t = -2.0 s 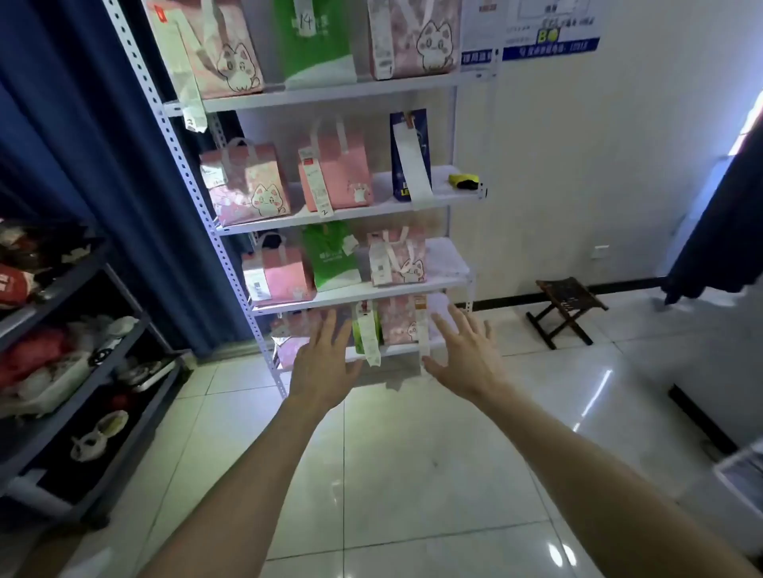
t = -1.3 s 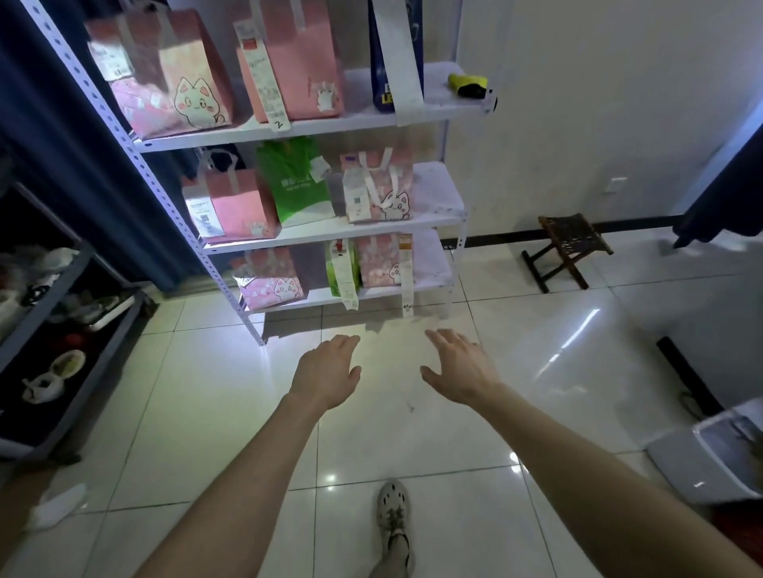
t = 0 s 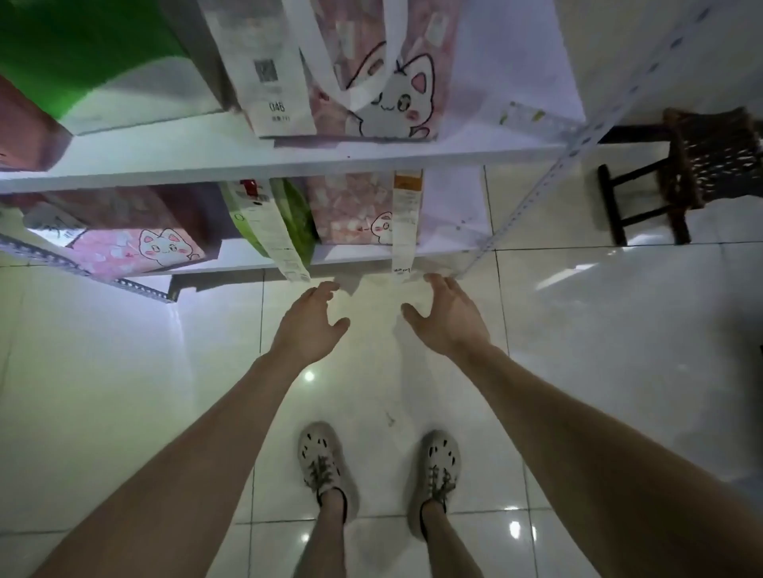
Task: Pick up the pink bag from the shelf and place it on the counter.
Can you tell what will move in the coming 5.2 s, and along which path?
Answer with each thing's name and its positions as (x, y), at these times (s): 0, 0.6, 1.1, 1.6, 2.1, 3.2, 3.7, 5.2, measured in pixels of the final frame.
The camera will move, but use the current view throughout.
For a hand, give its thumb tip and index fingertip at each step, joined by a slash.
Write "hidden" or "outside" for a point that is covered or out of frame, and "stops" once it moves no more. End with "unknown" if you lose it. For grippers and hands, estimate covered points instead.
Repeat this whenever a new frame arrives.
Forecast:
pink cat-print bag with white handles and long receipt: (359, 209) (359, 209) (385, 243) (387, 327) outside hidden hidden hidden
left hand: (348, 321)/(337, 286) (349, 254)/(312, 223) (345, 277)/(327, 253) (339, 360)/(293, 359) (222, 452)/(164, 443) unknown
right hand: (407, 305)/(429, 276) (413, 227)/(429, 216) (439, 273)/(437, 274) (490, 340)/(481, 336) outside unknown

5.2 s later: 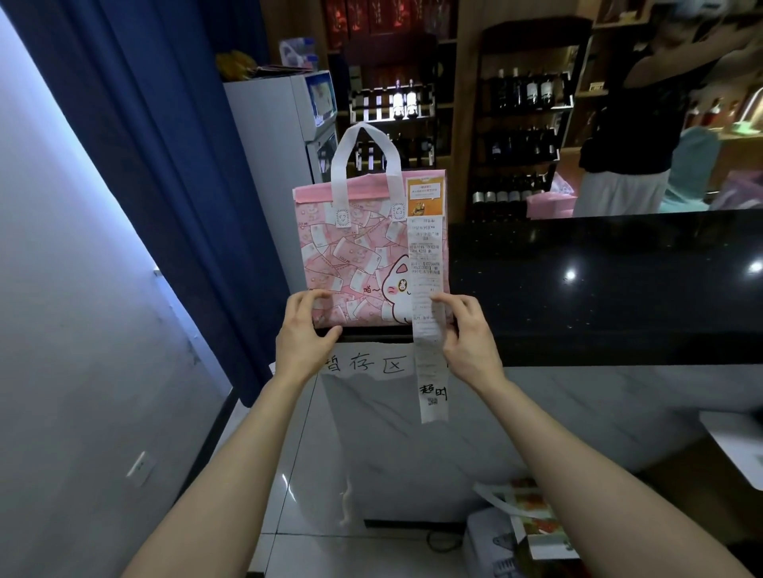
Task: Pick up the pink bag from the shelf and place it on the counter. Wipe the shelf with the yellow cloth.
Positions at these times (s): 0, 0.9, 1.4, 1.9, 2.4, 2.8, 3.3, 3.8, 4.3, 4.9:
left hand: (341, 330)/(332, 296) outside/(146, 563) outside unknown
right hand: (450, 326)/(433, 297) (284, 512)/(264, 486) outside outside unknown

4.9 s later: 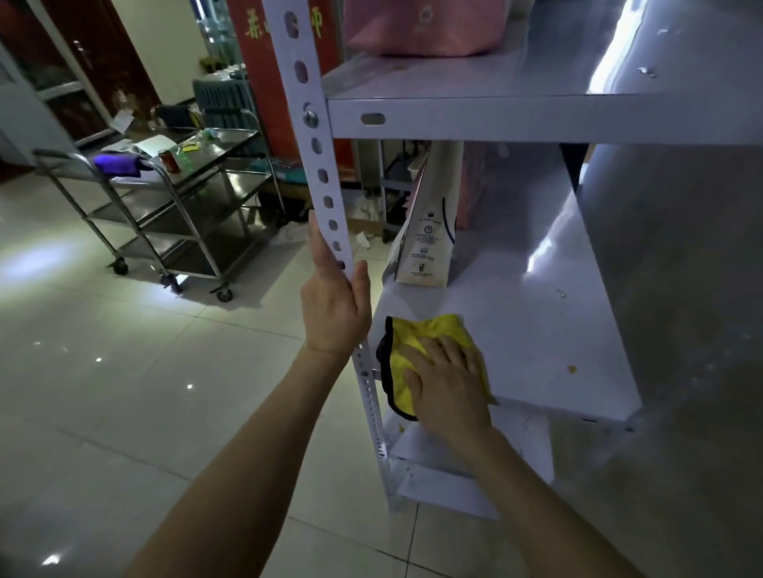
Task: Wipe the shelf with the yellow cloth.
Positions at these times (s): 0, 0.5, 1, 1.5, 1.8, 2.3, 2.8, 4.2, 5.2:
yellow cloth with black trim: (429, 358) (418, 352) (429, 337) (444, 361) (532, 372) (580, 325) (531, 290) (566, 352) (568, 359)
left hand: (352, 255)/(303, 218) (357, 256)/(312, 216) (359, 256)/(314, 215) (367, 271)/(320, 233) (455, 331)/(453, 298) (458, 328)/(448, 322) (453, 328)/(443, 328) stops
right hand: (414, 371)/(409, 354) (405, 361)/(398, 346) (424, 337)/(410, 318) (439, 362)/(426, 346) (523, 369)/(513, 349) (571, 323)/(573, 308) (519, 290)/(516, 275) (553, 356)/(550, 340) (552, 366)/(551, 347)

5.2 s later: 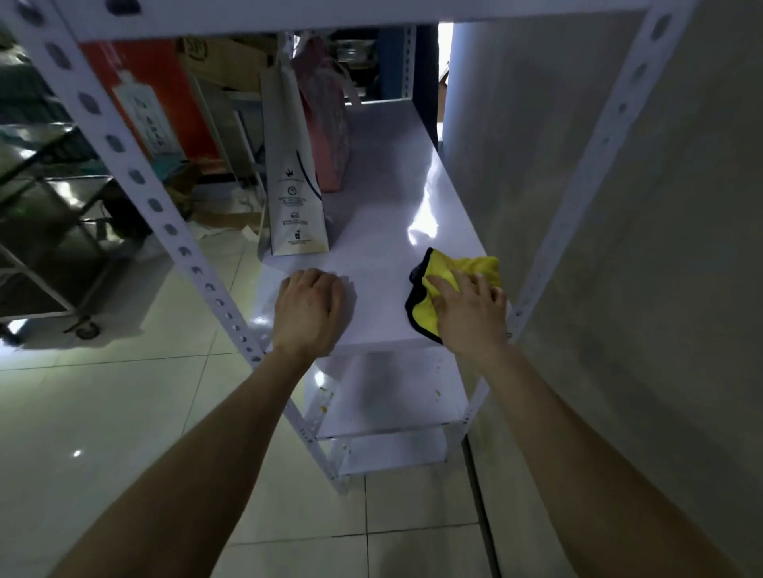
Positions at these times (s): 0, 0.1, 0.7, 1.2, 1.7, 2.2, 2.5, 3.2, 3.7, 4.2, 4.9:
yellow cloth with black trim: (451, 290) (450, 290) (303, 304) (390, 308) (403, 338) (337, 34) outside (332, 6) (293, 20) (249, 20) outside
left hand: (337, 282)/(334, 290) (327, 286)/(328, 276) (219, 288)/(214, 280) (223, 289)/(217, 285) (199, 266)/(188, 243) outside unknown
right hand: (439, 299)/(436, 283) (439, 300)/(435, 282) (282, 324)/(271, 303) (384, 318)/(373, 302) (417, 334)/(412, 303) outside outside outside outside outside outside

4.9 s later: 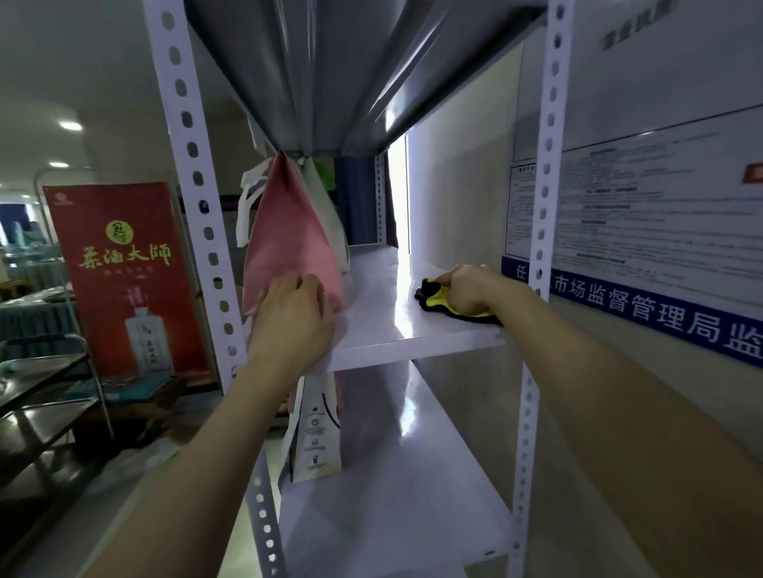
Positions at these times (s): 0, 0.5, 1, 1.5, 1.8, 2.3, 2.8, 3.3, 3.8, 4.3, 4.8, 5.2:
yellow cloth with black trim: (451, 301) (398, 289) (434, 326) (448, 294) (421, 282) (435, 316) (323, 347) (337, 354) (444, 355) outside outside outside
left hand: (315, 298)/(310, 302) (321, 297)/(312, 313) (320, 299)/(312, 314) (320, 294)/(314, 306) (318, 293)/(311, 301) (301, 292)/(308, 273) (283, 459)/(241, 401) (281, 477)/(260, 439) (281, 475)/(259, 447) outside outside outside
right hand: (458, 290)/(435, 277) (390, 288)/(382, 275) (436, 307)/(409, 292) (453, 287)/(437, 270) (416, 280)/(414, 267) (436, 304)/(418, 283) (329, 334)/(297, 308) (341, 335)/(311, 311) (457, 370)/(427, 320) outside outside outside

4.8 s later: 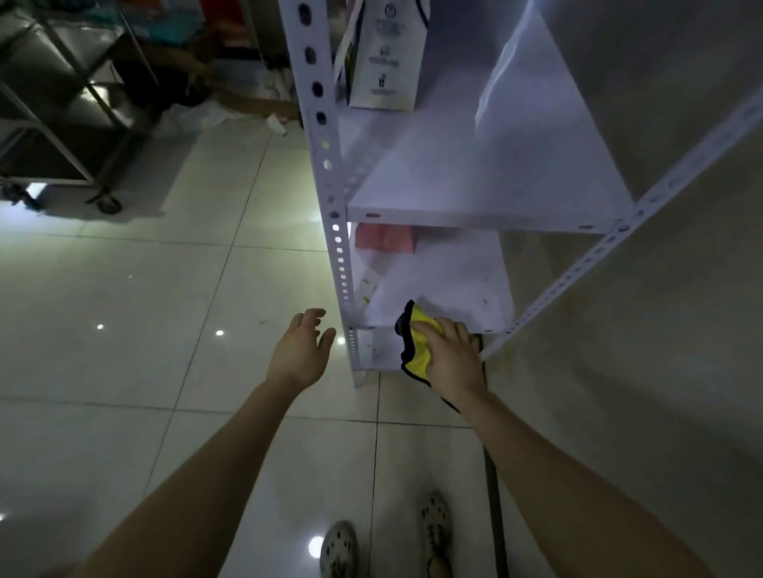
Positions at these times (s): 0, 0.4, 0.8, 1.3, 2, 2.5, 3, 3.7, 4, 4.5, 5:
yellow cloth with black trim: (423, 346) (393, 302) (397, 291) (374, 296) (375, 295) (410, 294) (461, 304) (462, 244) (465, 285) (470, 269) (473, 253)
left hand: (330, 328)/(323, 313) (352, 317)/(330, 296) (350, 303)/(332, 292) (349, 301)/(329, 289) (348, 298)/(333, 290) (348, 289)/(335, 286) (405, 351)/(406, 323) (401, 343)/(410, 308) (404, 348)/(410, 308) (401, 343)/(408, 307) (401, 341)/(409, 308)
right hand: (427, 357)/(415, 324) (401, 324)/(381, 299) (403, 310)/(385, 286) (377, 318)/(359, 294) (374, 305)/(362, 292) (410, 295)/(398, 278) (463, 308)/(457, 284) (449, 247)/(460, 226) (444, 292)/(459, 266) (443, 275)/(466, 249) (448, 257)/(471, 233)

